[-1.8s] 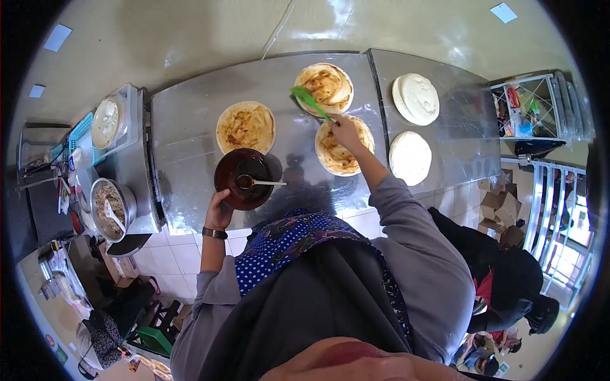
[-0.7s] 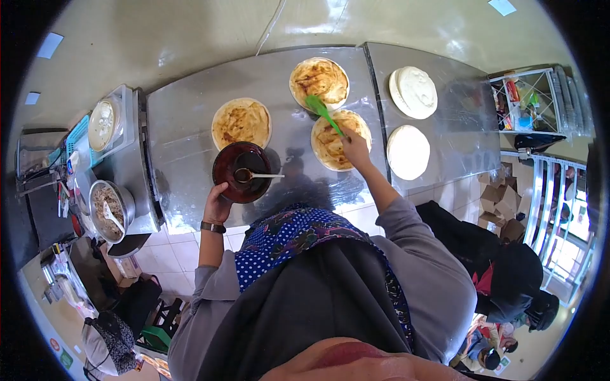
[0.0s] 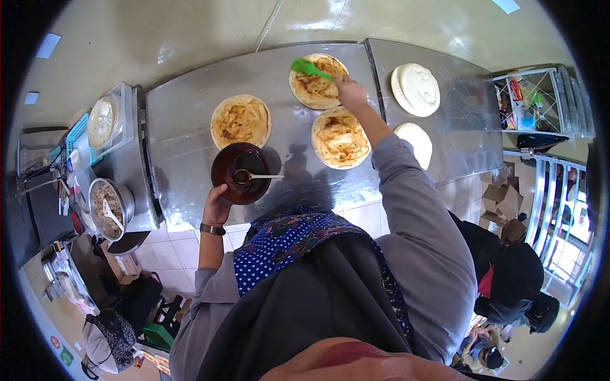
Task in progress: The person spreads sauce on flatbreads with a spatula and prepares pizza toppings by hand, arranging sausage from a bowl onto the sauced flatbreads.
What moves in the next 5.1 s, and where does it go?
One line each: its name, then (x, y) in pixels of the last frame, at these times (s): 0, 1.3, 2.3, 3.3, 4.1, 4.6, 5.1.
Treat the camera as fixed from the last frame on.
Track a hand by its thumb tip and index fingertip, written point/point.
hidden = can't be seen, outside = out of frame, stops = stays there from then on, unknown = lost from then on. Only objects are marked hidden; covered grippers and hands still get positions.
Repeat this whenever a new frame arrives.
green spatula: (317, 72) (183, 189) (168, 200) (197, 193) (190, 196) (184, 200) (190, 169)
dark red sauce bowl: (241, 173) (179, 187) (163, 198) (192, 192) (184, 193) (179, 198) (192, 172)
small sauce spoon: (257, 176) (192, 180) (175, 188) (205, 183) (197, 186) (192, 191) (205, 165)
sauced flatbread: (318, 82) (318, 82) (318, 82) (287, 80) (261, 79) (245, 89) (245, 89)
left hand: (224, 185)/(231, 171) (173, 204)/(177, 191) (159, 215)/(163, 200) (186, 209)/(188, 194) (177, 211)/(180, 195) (172, 216)/(176, 199) (188, 188)/(186, 176)
right hand: (341, 89)/(334, 78) (267, 140)/(270, 140) (238, 112)/(232, 119) (315, 78)/(305, 83) (302, 67)/(313, 70) (269, 96)/(276, 101) (208, 191)/(211, 174)

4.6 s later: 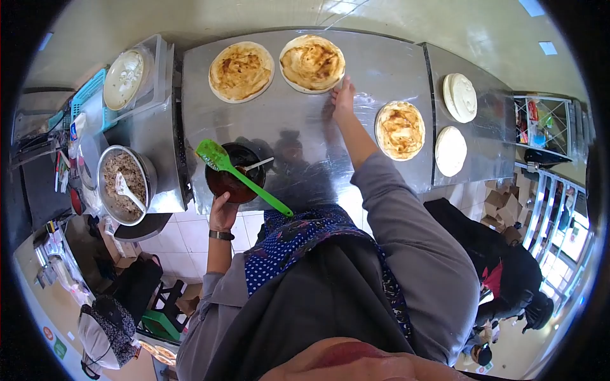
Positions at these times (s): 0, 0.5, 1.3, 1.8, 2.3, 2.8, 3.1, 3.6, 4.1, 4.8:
green spatula: (242, 176) (259, 139) (313, 78) (336, 101) (344, 63) (351, 97) (311, 136) (315, 140) (306, 142) (305, 149)
dark red sauce bowl: (234, 173) (258, 144) (227, 166) (225, 169) (235, 166) (264, 153) (302, 146) (321, 135) (310, 135) (310, 141)
small sauce spoon: (253, 167) (277, 136) (240, 159) (238, 161) (249, 158) (279, 150) (320, 143) (338, 135) (327, 132) (325, 135)
sauced flatbread: (399, 130) (399, 130) (399, 130) (399, 130) (399, 130) (399, 130) (399, 130) (399, 130) (400, 108) (384, 64)
left hand: (226, 195)/(228, 175) (251, 163)/(246, 148) (223, 186)/(222, 173) (223, 189)/(220, 174) (231, 186)/(227, 171) (257, 171)/(254, 159) (293, 162)/(291, 149) (308, 151)/(311, 140) (302, 155)/(304, 141) (302, 160)/(302, 146)
right hand: (348, 76)/(346, 83) (281, 167)/(287, 148) (324, 98)/(324, 93) (360, 118)/(354, 106) (373, 79)/(366, 68) (366, 115)/(365, 110) (329, 162)/(336, 153) (421, 166)/(406, 166) (433, 135)/(413, 126) (459, 151)/(455, 149)

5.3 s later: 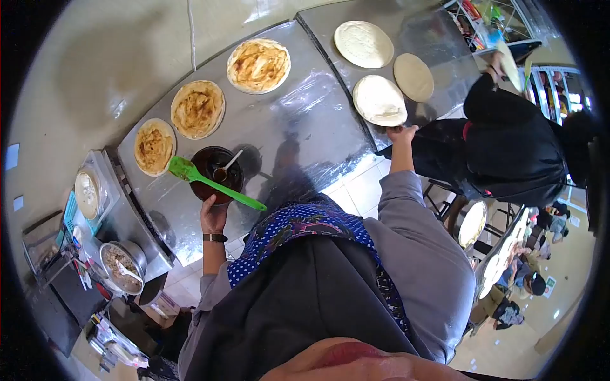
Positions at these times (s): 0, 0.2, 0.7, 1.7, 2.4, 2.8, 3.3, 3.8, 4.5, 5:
green spatula: (214, 185) (216, 186) (207, 200) (168, 255) (166, 264) (171, 262) (170, 259) (166, 253) (161, 244) (156, 243)
dark red sauce bowl: (215, 175) (217, 178) (208, 192) (167, 251) (164, 251) (169, 255) (169, 253) (165, 248) (160, 238) (155, 235)
small sauce spoon: (229, 165) (230, 167) (221, 181) (170, 243) (166, 244) (170, 255) (169, 245) (180, 247) (178, 206) (177, 203)
pale round flatbread: (379, 100) (374, 102) (362, 112) (189, 191) stops
left hand: (212, 197)/(212, 180) (214, 198)/(214, 181) (206, 212)/(206, 196) (172, 265)/(168, 255) (168, 264)/(168, 255) (171, 267)/(170, 256) (171, 265)/(166, 252) (166, 259)/(162, 247) (161, 248)/(158, 238) (156, 248)/(154, 239)
right hand: (419, 126)/(398, 117) (417, 122)/(391, 105) (401, 127)/(380, 110) (171, 252)/(173, 239) (182, 278)/(175, 269) (172, 252)/(171, 249) (172, 238)/(169, 238) (182, 242)/(180, 241) (184, 205)/(184, 203) (185, 202)/(185, 200)

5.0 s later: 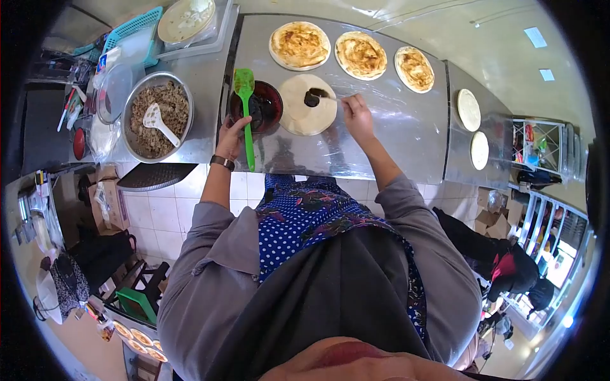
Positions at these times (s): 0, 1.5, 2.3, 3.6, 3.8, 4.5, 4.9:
green spatula: (247, 116) (455, 124) (483, 140) (473, 129) (468, 123) (408, 111) (337, 120)
dark red sauce bowl: (255, 108) (458, 126) (486, 141) (478, 133) (472, 126) (415, 110) (349, 114)
small sauce spoon: (331, 97) (449, 140) (495, 160) (479, 143) (474, 140) (424, 124) (364, 126)
pale round flatbread: (479, 150) (479, 150) (479, 150) (477, 150) (475, 148) (475, 155) (422, 140)
left hand: (249, 119)/(242, 111) (460, 130)/(451, 112) (488, 143)/(481, 135) (474, 131)/(472, 131) (470, 126)/(466, 125) (410, 116)/(406, 113) (338, 126)/(337, 121)
right hand: (344, 103)/(344, 101) (453, 146)/(451, 146) (496, 168)/(496, 167) (492, 172)/(482, 167) (484, 172)/(478, 164) (486, 164)/(484, 156) (443, 147)/(436, 138)

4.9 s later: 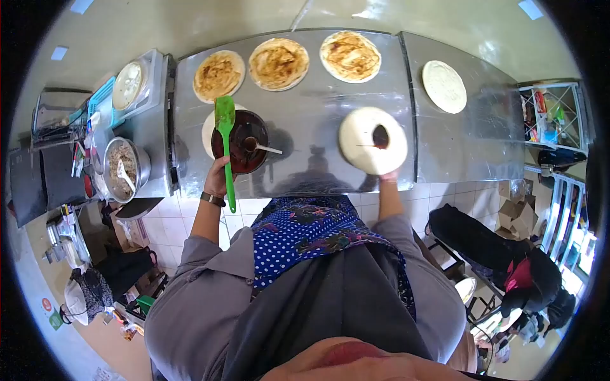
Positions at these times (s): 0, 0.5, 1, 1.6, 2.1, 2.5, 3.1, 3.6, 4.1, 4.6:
green spatula: (227, 151) (187, 179) (205, 150) (236, 125) (278, 143) (266, 139) (298, 141) (276, 154) (298, 158) (283, 124)
dark red sauce bowl: (240, 141) (195, 168) (211, 138) (241, 131) (186, 154) (173, 161) stops
small sauce spoon: (262, 148) (213, 171) (228, 135) (260, 130) (200, 152) (186, 160) stops
pale round flatbread: (373, 140) (298, 118) stops
left hand: (224, 158)/(232, 151) (186, 183)/(191, 178) (209, 153)/(203, 142) (234, 142)/(234, 134) (175, 166)/(183, 156) (160, 172)/(170, 163) stops
right hand: (398, 144)/(388, 134) (329, 128)/(320, 124) (215, 176)/(217, 160) (248, 152)/(251, 143) (284, 166)/(289, 159) (274, 155)/(277, 149) (314, 166)/(313, 156) (289, 171)/(291, 163) (304, 183)/(307, 174) (293, 149)/(295, 136)

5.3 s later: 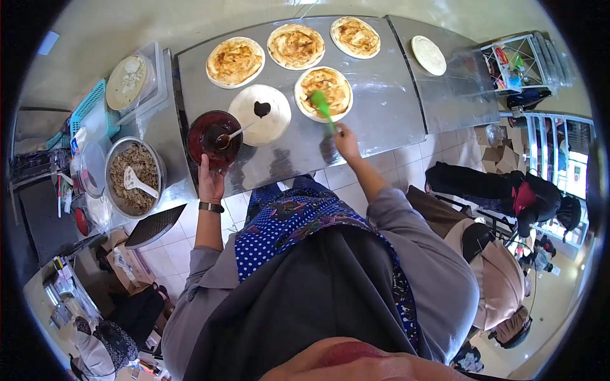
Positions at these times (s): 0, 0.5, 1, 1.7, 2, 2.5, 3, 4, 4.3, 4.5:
green spatula: (326, 112) (321, 115) (321, 86) (266, 125) (258, 111) (294, 112) (272, 132) (263, 149) (276, 102) (291, 138)
dark red sauce bowl: (214, 138) (210, 153) (214, 146) (203, 165) (201, 181) (199, 187) (203, 186) (194, 185) stops
small sauce spoon: (236, 132) (230, 146) (233, 141) (221, 158) (219, 175) (217, 181) (221, 181) (212, 181) stops
left hand: (202, 156)/(208, 145) (201, 170)/(205, 159) (202, 165)/(208, 153) (191, 183)/(198, 170) (190, 199)/(197, 185) (191, 203)/(194, 190) (193, 201)/(198, 188) (183, 200)/(192, 187) stops
right hand: (334, 132)/(335, 125) (338, 131)/(333, 122) (344, 101)/(336, 89) (283, 141)/(282, 132) (273, 127)/(272, 119) (320, 128)/(312, 118) (292, 146)/(288, 136) (282, 159)/(277, 148) (294, 122)/(289, 108) (306, 157)/(305, 148)

